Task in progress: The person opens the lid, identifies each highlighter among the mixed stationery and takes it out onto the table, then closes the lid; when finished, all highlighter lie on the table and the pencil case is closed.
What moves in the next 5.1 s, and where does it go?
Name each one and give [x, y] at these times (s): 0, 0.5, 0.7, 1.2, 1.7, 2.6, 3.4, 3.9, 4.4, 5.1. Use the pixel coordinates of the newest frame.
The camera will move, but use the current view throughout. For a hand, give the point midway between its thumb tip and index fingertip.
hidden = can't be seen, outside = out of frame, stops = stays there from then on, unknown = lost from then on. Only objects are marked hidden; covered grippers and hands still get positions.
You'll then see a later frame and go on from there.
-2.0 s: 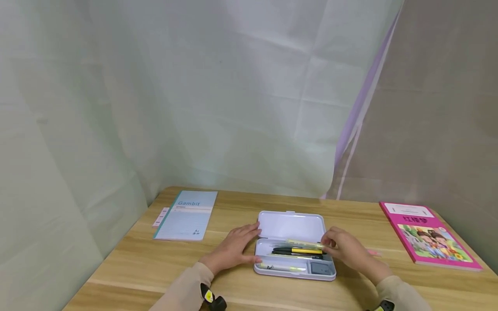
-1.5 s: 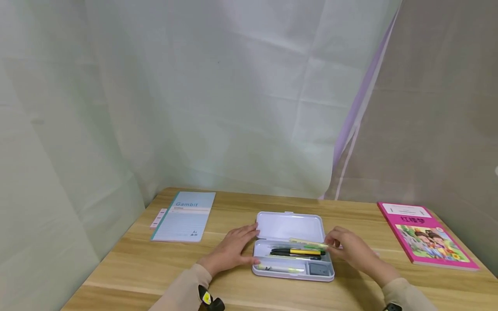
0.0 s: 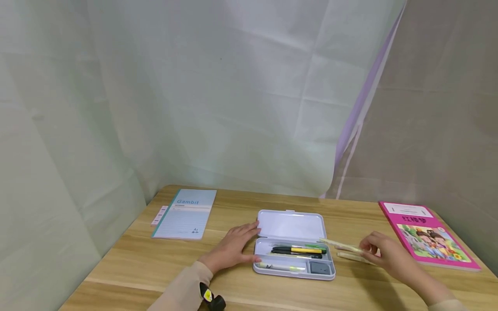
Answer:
pale yellow highlighter: [344, 246] [354, 254] [357, 260] [364, 267] [366, 269] stops
right hand: [353, 254] [365, 264] [370, 269] [377, 276] [376, 278] [368, 262] [329, 245] [312, 252] [304, 259] [298, 262]

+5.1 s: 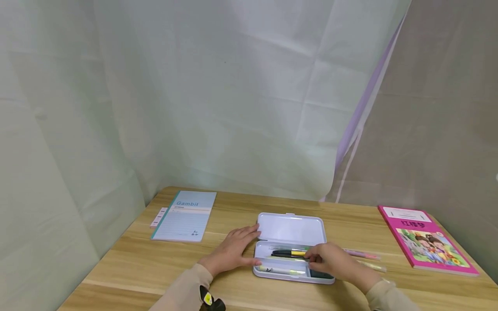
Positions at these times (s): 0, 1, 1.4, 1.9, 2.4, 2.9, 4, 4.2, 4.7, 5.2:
pale yellow highlighter: [286, 259] [282, 258] [281, 257] [282, 254] [283, 252] [282, 251] [291, 248] [297, 246] [315, 248] [332, 255]
right hand: [298, 265] [290, 264] [291, 262] [291, 257] [289, 254] [288, 251] [300, 244] [307, 243] [330, 244] [350, 252]

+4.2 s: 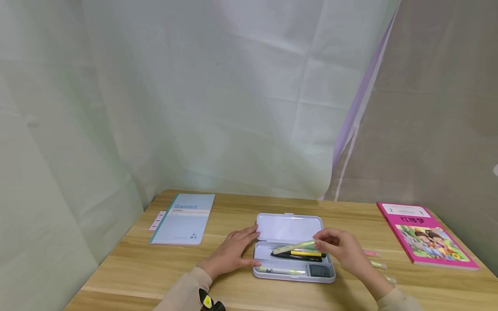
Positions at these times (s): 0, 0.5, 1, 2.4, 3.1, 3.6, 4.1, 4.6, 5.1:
pale yellow highlighter: [296, 246] [312, 247] [326, 253] [360, 277] [364, 283] stops
right hand: [306, 243] [330, 242] [350, 251] [386, 283] [383, 293] [382, 290] [380, 272] [354, 252] [327, 249]

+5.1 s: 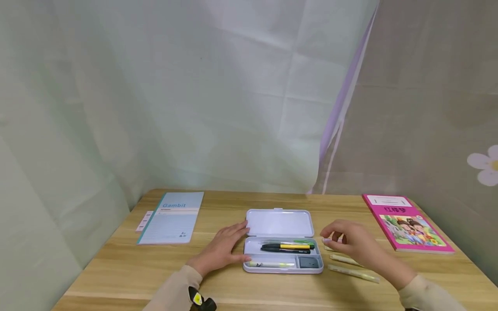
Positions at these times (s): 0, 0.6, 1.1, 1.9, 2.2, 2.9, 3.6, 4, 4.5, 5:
white and yellow highlighter: [271, 264] [271, 264] [271, 264] [271, 264] [270, 265] [271, 265] [276, 260] [282, 254] [292, 247] [307, 240]
right hand: [316, 241] [292, 253] [284, 261] [281, 266] [281, 267] [282, 265] [287, 258] [292, 253] [305, 246] [318, 242]

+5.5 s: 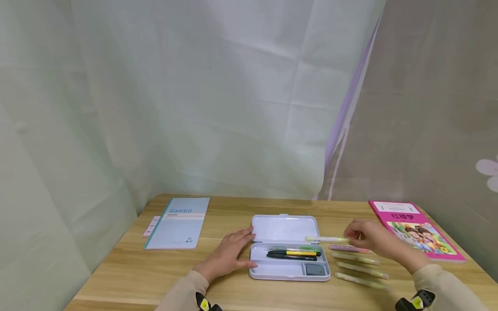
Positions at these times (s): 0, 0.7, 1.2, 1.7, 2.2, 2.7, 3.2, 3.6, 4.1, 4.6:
white and yellow highlighter: [328, 239] [344, 236] [346, 238] [347, 238] [348, 237] [350, 238] [372, 238] stops
right hand: [338, 243] [352, 240] [353, 241] [352, 244] [352, 245] [352, 241] [345, 233] [338, 230] [319, 226] [311, 231]

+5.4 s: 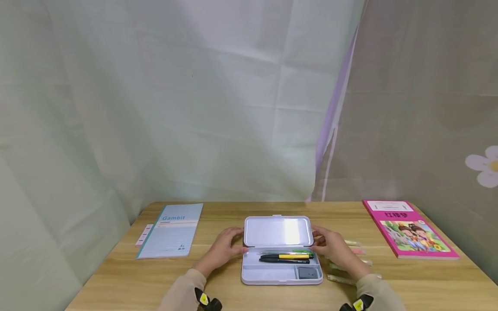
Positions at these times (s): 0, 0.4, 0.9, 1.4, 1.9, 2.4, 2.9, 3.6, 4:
lavender pencil case with hinged lid: [280, 249] [281, 248] [280, 248] [280, 250] [280, 252] [280, 255] [280, 259] stops
left hand: [238, 240] [239, 241] [238, 243] [238, 243] [238, 244] [239, 243] [241, 247] [248, 253] [253, 261]
right hand: [302, 238] [303, 234] [304, 227] [300, 215] [294, 219] [294, 225] [297, 236] [297, 253] [297, 263]

